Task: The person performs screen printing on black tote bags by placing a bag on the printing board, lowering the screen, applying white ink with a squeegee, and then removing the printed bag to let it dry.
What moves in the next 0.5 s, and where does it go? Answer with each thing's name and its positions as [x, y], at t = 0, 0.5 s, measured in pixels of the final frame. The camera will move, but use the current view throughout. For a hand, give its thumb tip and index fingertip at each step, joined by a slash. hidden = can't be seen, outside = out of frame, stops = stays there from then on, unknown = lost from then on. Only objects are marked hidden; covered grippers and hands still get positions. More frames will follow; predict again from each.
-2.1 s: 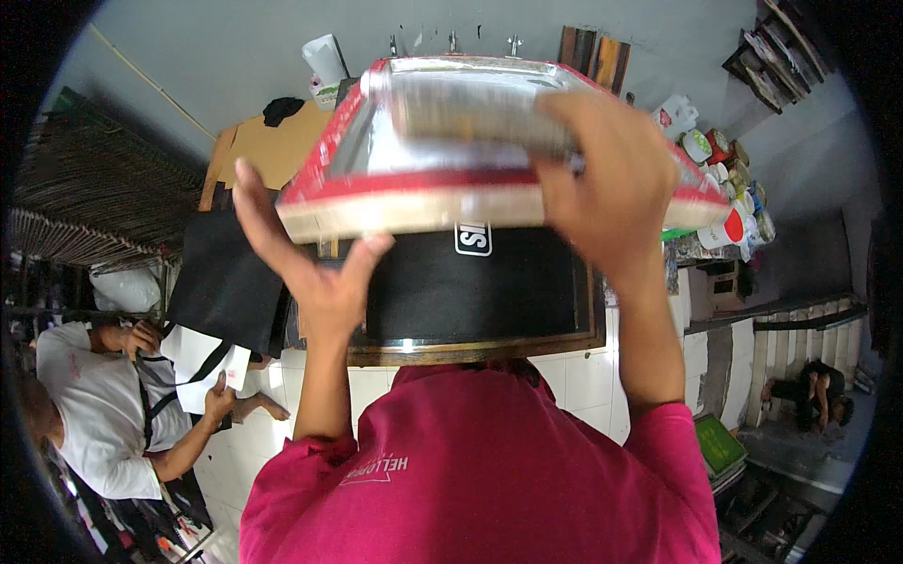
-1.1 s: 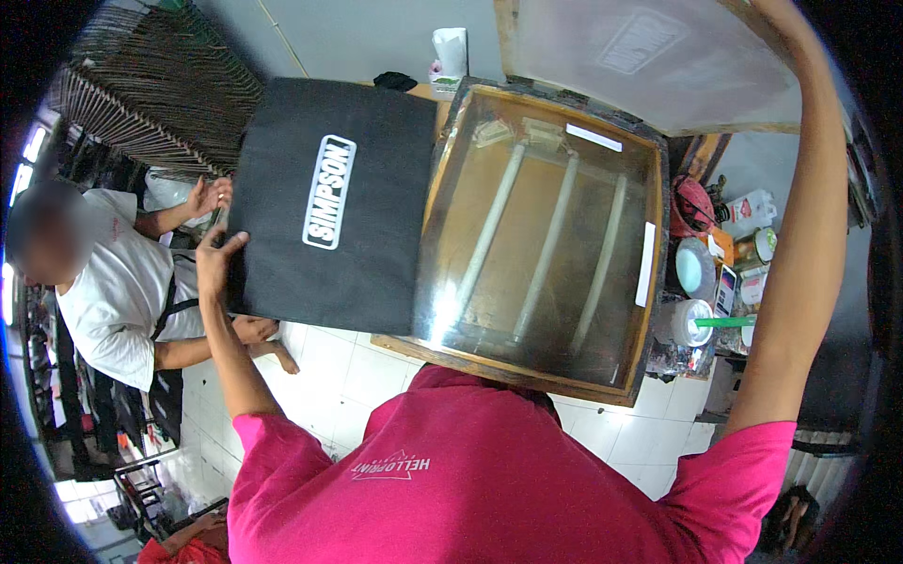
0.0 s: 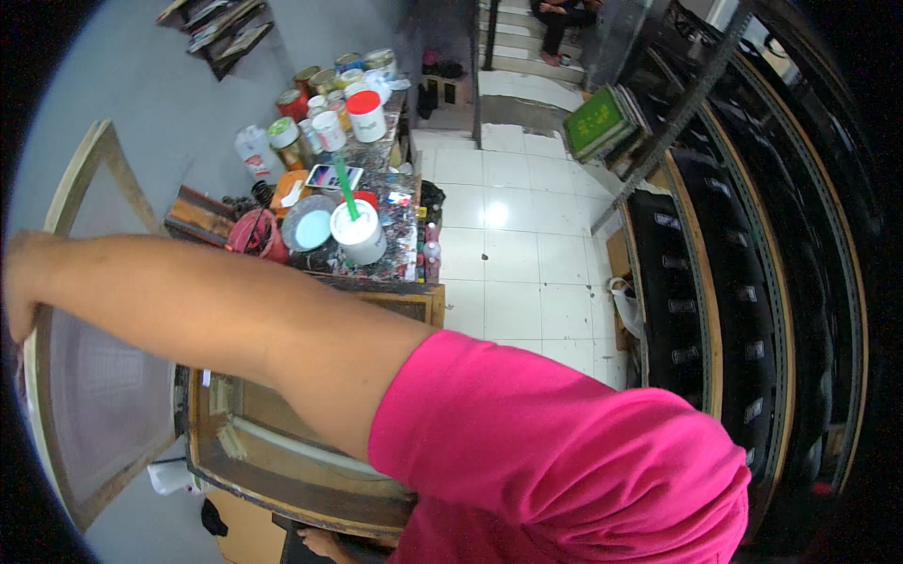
red-edged printing screen: [102, 352] [103, 380]
right hand: [26, 332]/[26, 308] [31, 346]/[30, 326]

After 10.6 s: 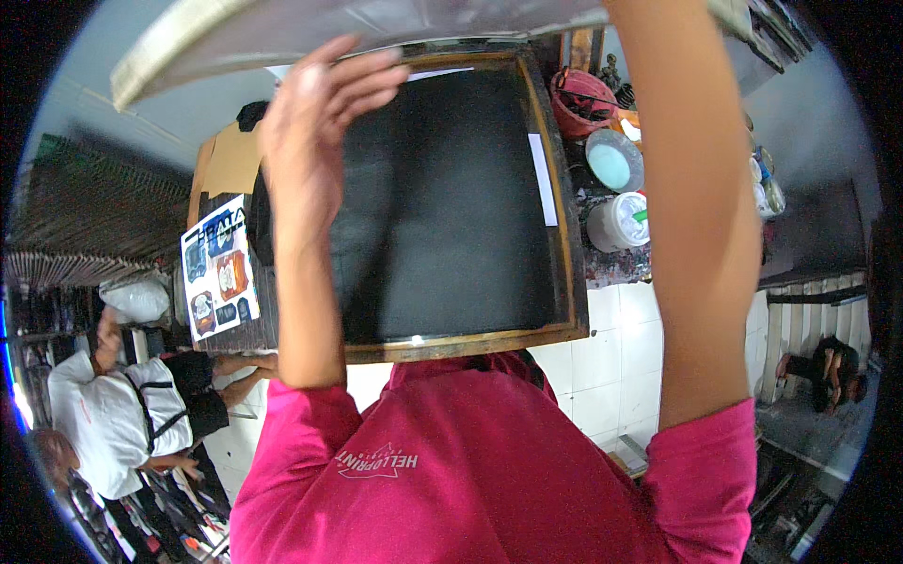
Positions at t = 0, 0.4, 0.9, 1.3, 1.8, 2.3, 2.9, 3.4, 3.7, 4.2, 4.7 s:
red-edged printing screen: [409, 20] [441, 173] [442, 172] [436, 174] [431, 172] [439, 176] stops
ink-stained squeegee: hidden [418, 261] [418, 281] [395, 135] [407, 81] [457, 85] [384, 92] [399, 119] [398, 109] [391, 99] [395, 154]
left hand: [306, 64]/[349, 38] [382, 321]/[396, 318] [386, 328]/[405, 321] [383, 334]/[400, 331] [322, 308]/[326, 294] [326, 265]/[309, 248] [325, 263]/[314, 247] [319, 244]/[299, 217] [344, 153]/[324, 120] [371, 112]/[365, 98] [374, 168]/[366, 152]
right hand: outside [441, 266]/[440, 247] [453, 287]/[447, 272] [428, 139]/[422, 129] [421, 79]/[430, 52] [467, 88]/[488, 83] [400, 96]/[399, 75] [427, 118]/[430, 96] [428, 115]/[428, 99] [419, 106]/[431, 88] [426, 159]/[437, 142]

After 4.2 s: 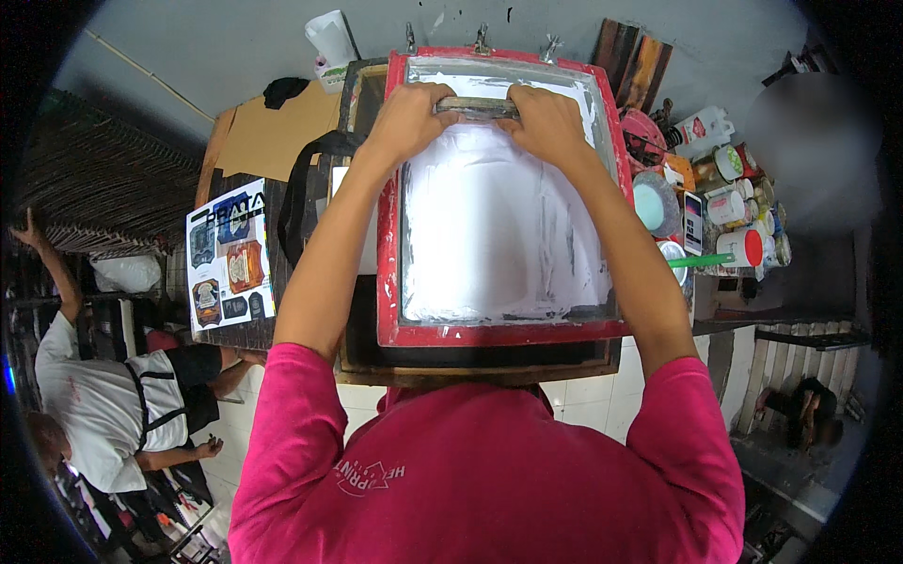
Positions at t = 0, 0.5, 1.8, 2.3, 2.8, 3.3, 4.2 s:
red-edged printing screen: [502, 195] [502, 195] [502, 195] [502, 195] [502, 195] [502, 195] [498, 47]
ink-stained squeegee: [477, 107] [476, 170] [487, 283] [492, 270] [499, 270] [508, 236] hidden
left hand: [456, 117]/[448, 98] [455, 181]/[446, 160] [445, 343]/[387, 277] [447, 341]/[387, 276] [447, 339]/[384, 276] [442, 345]/[386, 279] [365, 172]/[193, 135]
right hand: [502, 121]/[519, 105] [505, 181]/[520, 166] [511, 296]/[528, 272] [511, 290]/[527, 256] [513, 288]/[515, 263] [528, 246]/[521, 238] unknown

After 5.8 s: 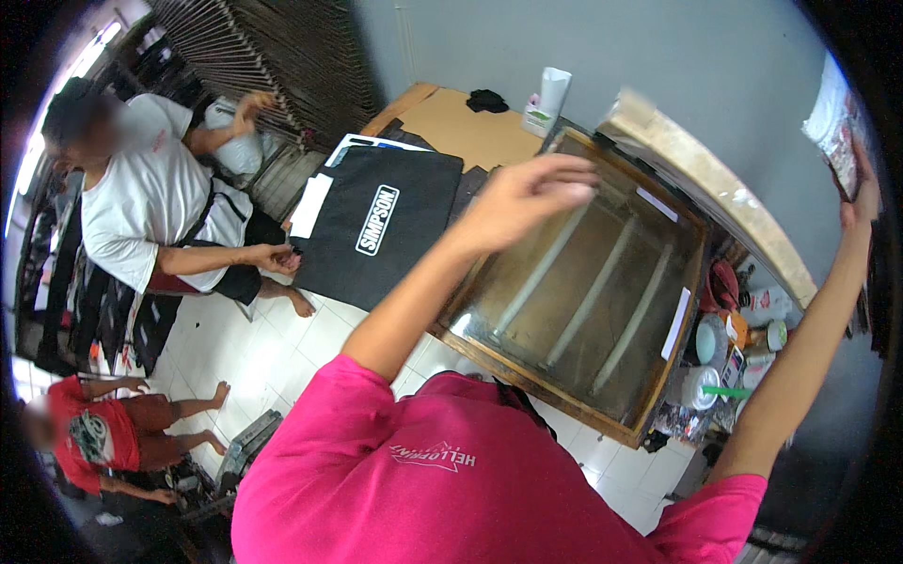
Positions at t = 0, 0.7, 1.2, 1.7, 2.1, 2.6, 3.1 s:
red-edged printing screen: [705, 190] [623, 280] [628, 275] stops
ink-stained squeegee: [835, 134] [705, 254] [657, 302] [619, 252] [681, 299] [720, 343] [732, 352]
green-handled ink spatula: [724, 391] hidden hidden [702, 390] [724, 393] [734, 405] [714, 397]
left hand: [585, 192]/[587, 168] [516, 336]/[532, 341] [636, 290]/[646, 262] [603, 275]/[599, 244] [673, 319]/[672, 294] [713, 349]/[711, 334] [725, 352]/[724, 346]

